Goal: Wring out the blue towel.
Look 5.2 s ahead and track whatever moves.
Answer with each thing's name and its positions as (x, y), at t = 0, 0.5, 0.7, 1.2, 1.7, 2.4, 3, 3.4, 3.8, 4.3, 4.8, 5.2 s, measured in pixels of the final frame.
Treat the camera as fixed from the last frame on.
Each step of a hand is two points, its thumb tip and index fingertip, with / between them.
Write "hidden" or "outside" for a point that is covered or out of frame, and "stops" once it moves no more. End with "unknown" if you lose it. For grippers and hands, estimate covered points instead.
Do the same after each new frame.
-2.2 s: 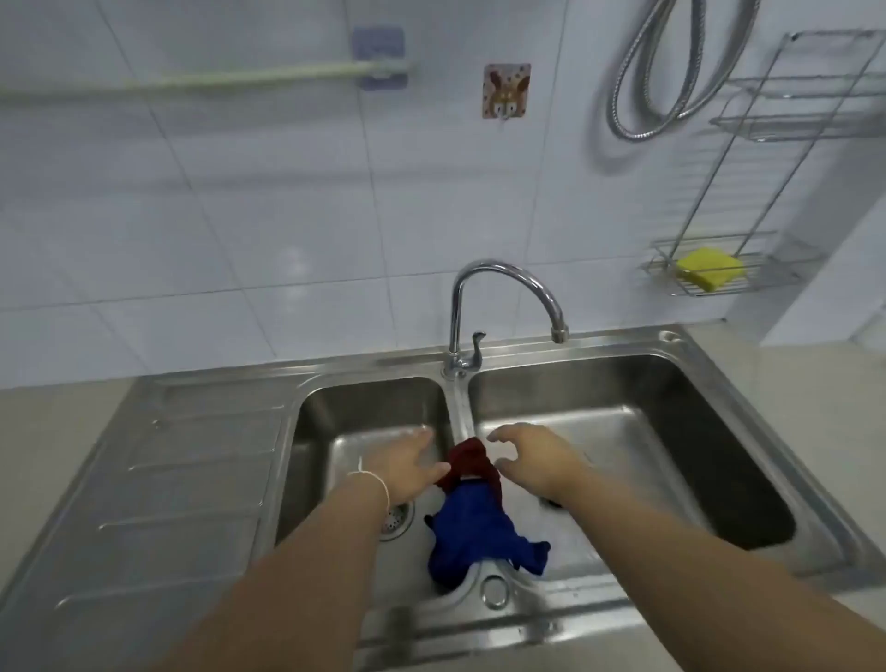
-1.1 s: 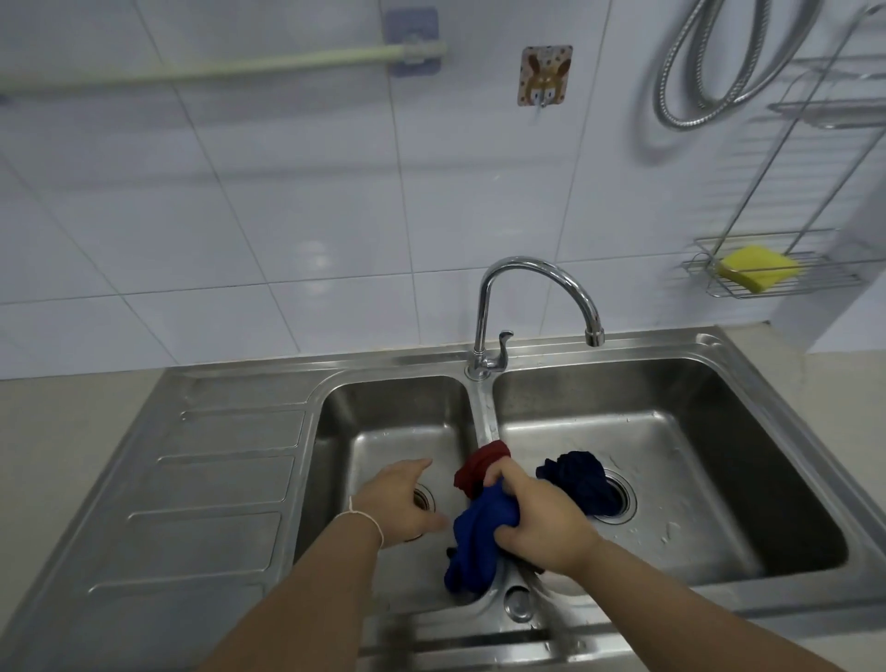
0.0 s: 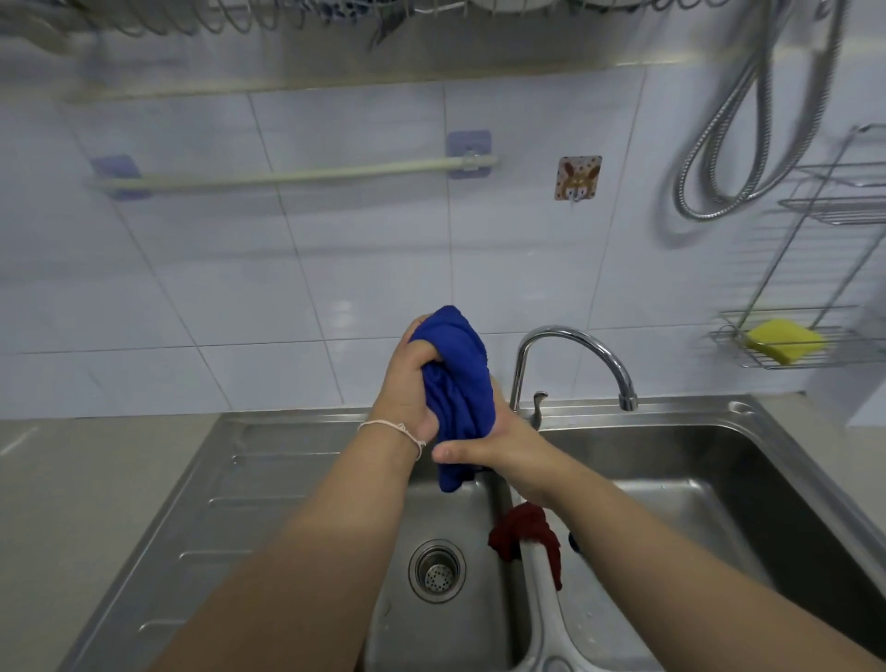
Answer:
bright blue towel with black trim: (458, 381) (409, 388) (393, 401) (416, 417) (425, 427) (437, 432) (444, 406) (446, 419) (454, 420) (449, 433) (463, 381) (470, 357)
left hand: (456, 352)/(461, 341) (399, 389)/(418, 392) unknown
right hand: (433, 460)/(442, 378) (435, 396)/(425, 369) (429, 371)/(393, 341) (441, 374)/(403, 368) (447, 418)/(437, 404) (456, 443)/(451, 432) (474, 391)/(462, 371) (474, 379)/(447, 366) (475, 406)/(465, 393) (480, 421)/(464, 405) (464, 405)/(466, 362) (479, 334)/(485, 323)

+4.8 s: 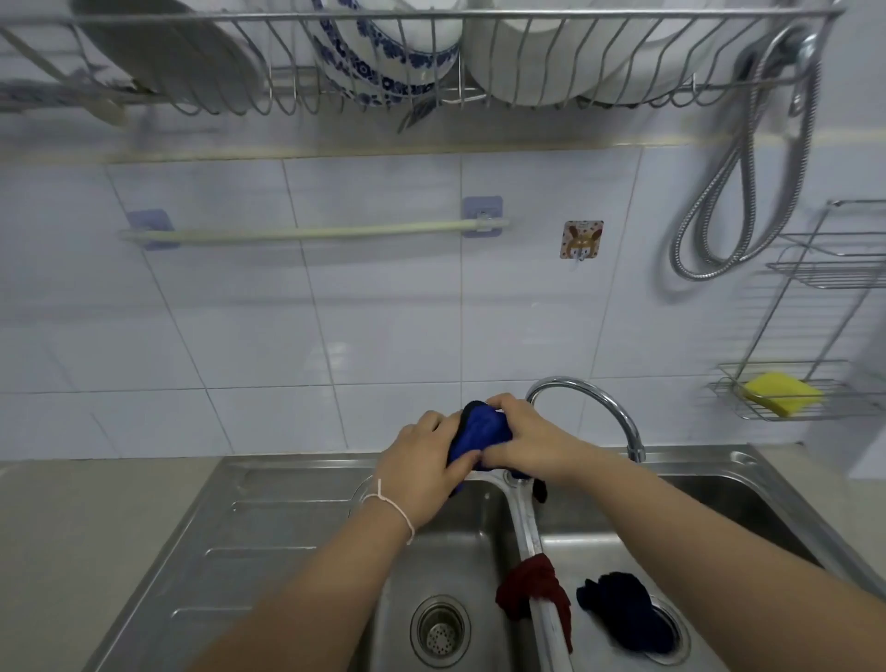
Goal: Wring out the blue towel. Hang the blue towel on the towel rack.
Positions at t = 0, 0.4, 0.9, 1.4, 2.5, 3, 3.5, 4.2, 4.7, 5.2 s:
bright blue towel with black trim: (480, 434) (488, 412) (487, 407) (446, 444) (465, 408) (391, 411) (286, 326) (285, 307) (291, 308) (277, 308)
left hand: (478, 444)/(468, 409) (450, 378)/(465, 384) (435, 315)/(462, 334) (390, 258)/(416, 274) (355, 340)/(344, 356) (242, 284)/(240, 308) (144, 222)/(146, 236) (188, 235)/(194, 223) (200, 221)/(196, 231) (164, 241)/(157, 227)
right hand: (479, 456)/(480, 413) (497, 388)/(503, 378) (510, 365)/(516, 359) (552, 403)/(556, 393) (559, 295)/(559, 302) (466, 258)/(483, 287) (372, 219)/(371, 225) (313, 228)/(297, 205) (294, 213)/(310, 210) (321, 213)/(324, 207)

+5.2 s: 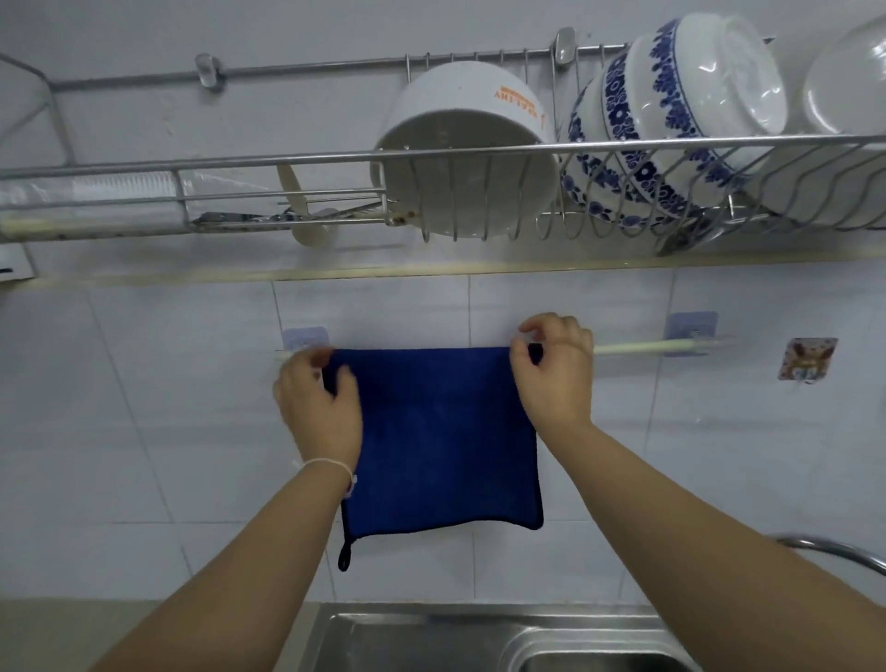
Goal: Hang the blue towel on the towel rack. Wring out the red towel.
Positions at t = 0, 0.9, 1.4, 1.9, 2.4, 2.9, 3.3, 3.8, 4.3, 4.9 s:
bright blue towel with black trim: (438, 436) (433, 422) (430, 420) (422, 414) (417, 403) stops
left hand: (337, 368)/(329, 350) (320, 333)/(302, 332) (324, 370)/(322, 381) (319, 353)/(317, 369) (368, 438)/(342, 430) outside outside outside outside (806, 634)/(813, 618)
right hand: (524, 336)/(523, 328) (540, 317)/(545, 312) (542, 347)/(559, 343) (531, 341)/(540, 357) (589, 421)/(593, 408) outside outside outside outside outside

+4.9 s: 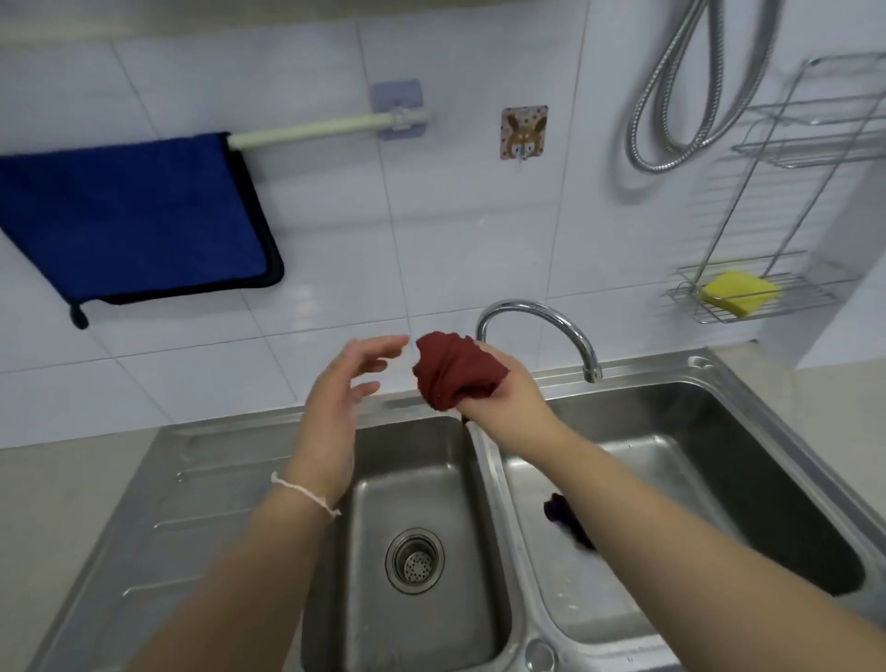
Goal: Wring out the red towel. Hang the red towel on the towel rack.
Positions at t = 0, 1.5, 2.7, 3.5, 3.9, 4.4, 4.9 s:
red towel: (454, 369) (413, 438) (407, 431) (395, 373) (412, 444) (383, 359) (355, 354)
left hand: (366, 345)/(404, 339) (391, 436)/(393, 419) (378, 424)/(388, 400) (405, 314)/(409, 325) (347, 281)/(342, 276) (265, 275)/(265, 261) (282, 317)/(264, 320)
right hand: (445, 398)/(441, 386) (425, 451)/(422, 462) (416, 464)/(407, 446) (398, 296)/(394, 288) (398, 359)/(397, 330) (483, 226)/(490, 213) (482, 317)/(476, 309)

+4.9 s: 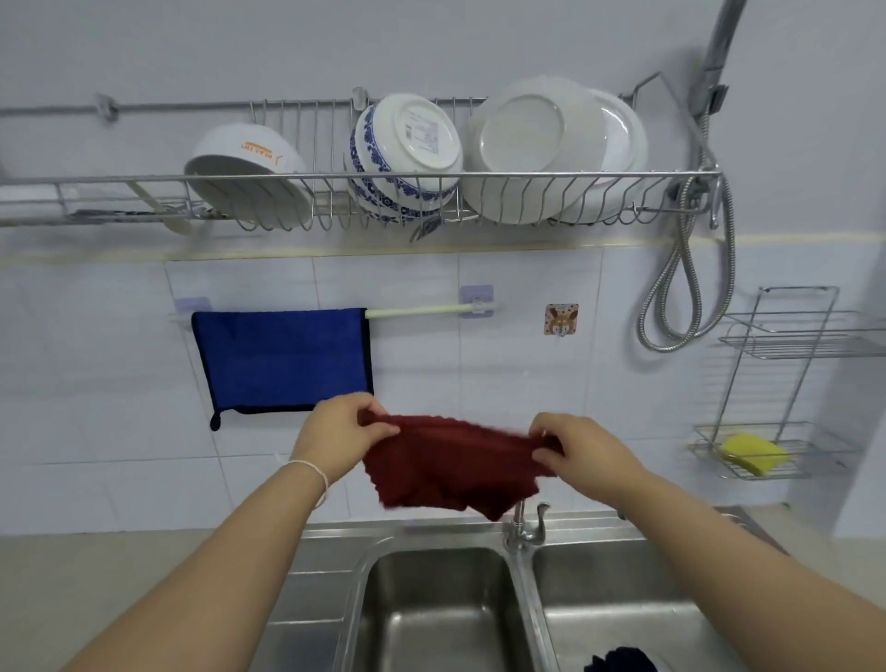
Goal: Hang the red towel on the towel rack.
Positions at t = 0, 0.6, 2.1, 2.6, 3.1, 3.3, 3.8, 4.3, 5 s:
red towel: (454, 464) (480, 496) (401, 344) (389, 351) stops
left hand: (402, 434)/(390, 435) (417, 465)/(399, 458) (326, 289)/(322, 290) (341, 298)/(342, 297) (355, 300)/(346, 324) (355, 303)/(343, 320) (358, 300)/(341, 326) (322, 294)/(318, 293) (311, 312)/(312, 319)
right hand: (538, 448)/(534, 442) (546, 458)/(548, 456) (465, 287)/(471, 282) (456, 289)/(454, 282) (436, 316)/(445, 307) (442, 317)/(445, 301) (453, 320)/(446, 302) (471, 309)/(462, 289) (461, 293)/(463, 297)

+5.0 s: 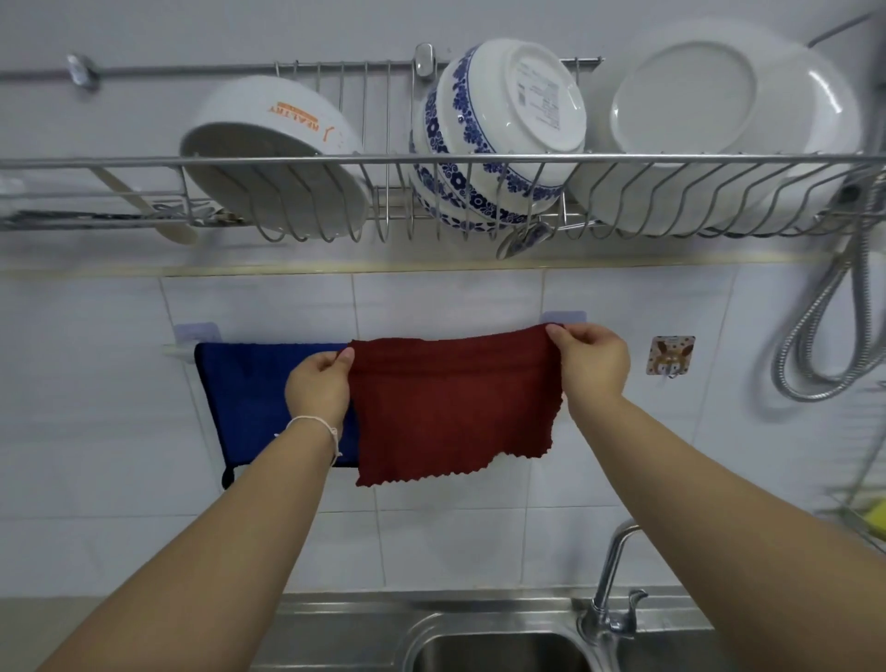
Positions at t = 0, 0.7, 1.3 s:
right hand: (552, 324)/(554, 330) (552, 343)/(577, 351) (546, 349)/(561, 356)

